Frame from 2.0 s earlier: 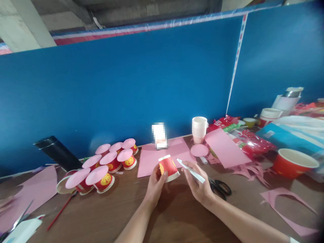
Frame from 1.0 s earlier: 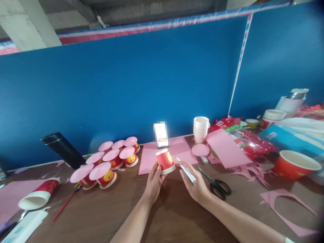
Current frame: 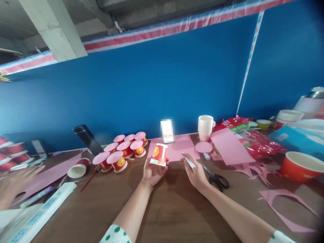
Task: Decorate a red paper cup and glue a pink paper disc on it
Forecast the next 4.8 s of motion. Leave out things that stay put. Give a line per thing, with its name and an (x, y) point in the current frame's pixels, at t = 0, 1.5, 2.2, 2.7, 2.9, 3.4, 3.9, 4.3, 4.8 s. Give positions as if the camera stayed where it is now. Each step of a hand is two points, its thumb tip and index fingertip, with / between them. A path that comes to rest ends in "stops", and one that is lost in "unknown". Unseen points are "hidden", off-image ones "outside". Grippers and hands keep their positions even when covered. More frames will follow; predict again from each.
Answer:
red paper cup with gold emblem: (159, 155) (164, 155) (161, 156) (160, 156) (162, 155) (165, 157) (167, 159) (171, 161) (168, 158)
left hand: (153, 155)/(164, 154) (157, 155)/(165, 155) (154, 156)/(160, 155) (154, 155)/(160, 154) (155, 156)/(161, 155) (160, 159)/(164, 156) (162, 160)/(166, 158) (166, 163)/(167, 159) (164, 161)/(165, 156)
right hand: (185, 160)/(182, 155) (187, 163)/(183, 154) (187, 165)/(183, 156) (187, 164)/(183, 156) (186, 165)/(183, 156) stops

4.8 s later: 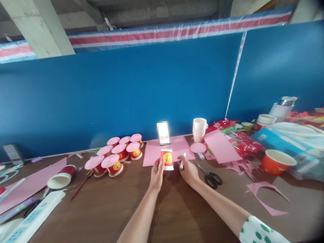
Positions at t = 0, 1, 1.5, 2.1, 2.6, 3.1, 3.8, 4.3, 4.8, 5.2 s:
red paper cup with gold emblem: (167, 159) (164, 156) (168, 155) (163, 153) (163, 154) (163, 155) (162, 155) (162, 154) (162, 155) (164, 156)
white marker pen: (183, 162) (179, 164) (183, 162) (183, 160) (181, 162) (178, 164) (181, 167) (179, 169) (183, 169) (183, 169)
left hand: (164, 162)/(164, 158) (157, 159)/(164, 157) (165, 159)/(167, 155) (158, 156)/(164, 155) stops
right hand: (182, 166)/(178, 159) (175, 166)/(172, 160) (179, 163)/(176, 157) (178, 161)/(175, 156) (176, 163)/(175, 157) (173, 167)/(171, 160) (178, 167)/(173, 162) (175, 170)/(172, 163) (178, 168)/(174, 165) (177, 168)/(175, 166)

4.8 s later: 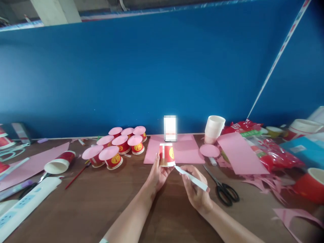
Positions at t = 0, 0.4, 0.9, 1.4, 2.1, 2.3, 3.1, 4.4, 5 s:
left hand: (158, 153)/(166, 152) (161, 154)/(169, 152) (162, 154)/(169, 152) stops

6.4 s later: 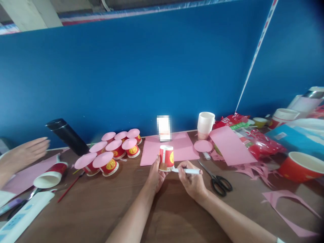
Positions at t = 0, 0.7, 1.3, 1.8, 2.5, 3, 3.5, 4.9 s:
left hand: (159, 155)/(165, 154) (162, 158)/(168, 156) (162, 158)/(169, 157) (164, 158)/(169, 158) (164, 159)/(170, 159) (164, 158)/(171, 158) (162, 158)/(168, 156) (163, 158)/(172, 158)

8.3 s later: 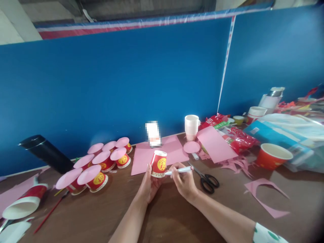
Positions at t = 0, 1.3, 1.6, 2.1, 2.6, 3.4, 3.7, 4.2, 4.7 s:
red paper cup with gold emblem: (159, 163) (169, 163) (167, 166) (156, 163) (158, 165) stops
white marker pen: (179, 170) (182, 163) (179, 166) (184, 168) (176, 175) stops
left hand: (151, 163)/(161, 162) (159, 170)/(161, 159) (158, 168)/(165, 161) (147, 163)/(159, 162) (152, 164)/(157, 161) stops
right hand: (173, 167)/(171, 172) (173, 162)/(176, 154) (170, 165)/(172, 157) (176, 165)/(173, 158) (169, 176)/(166, 176) stops

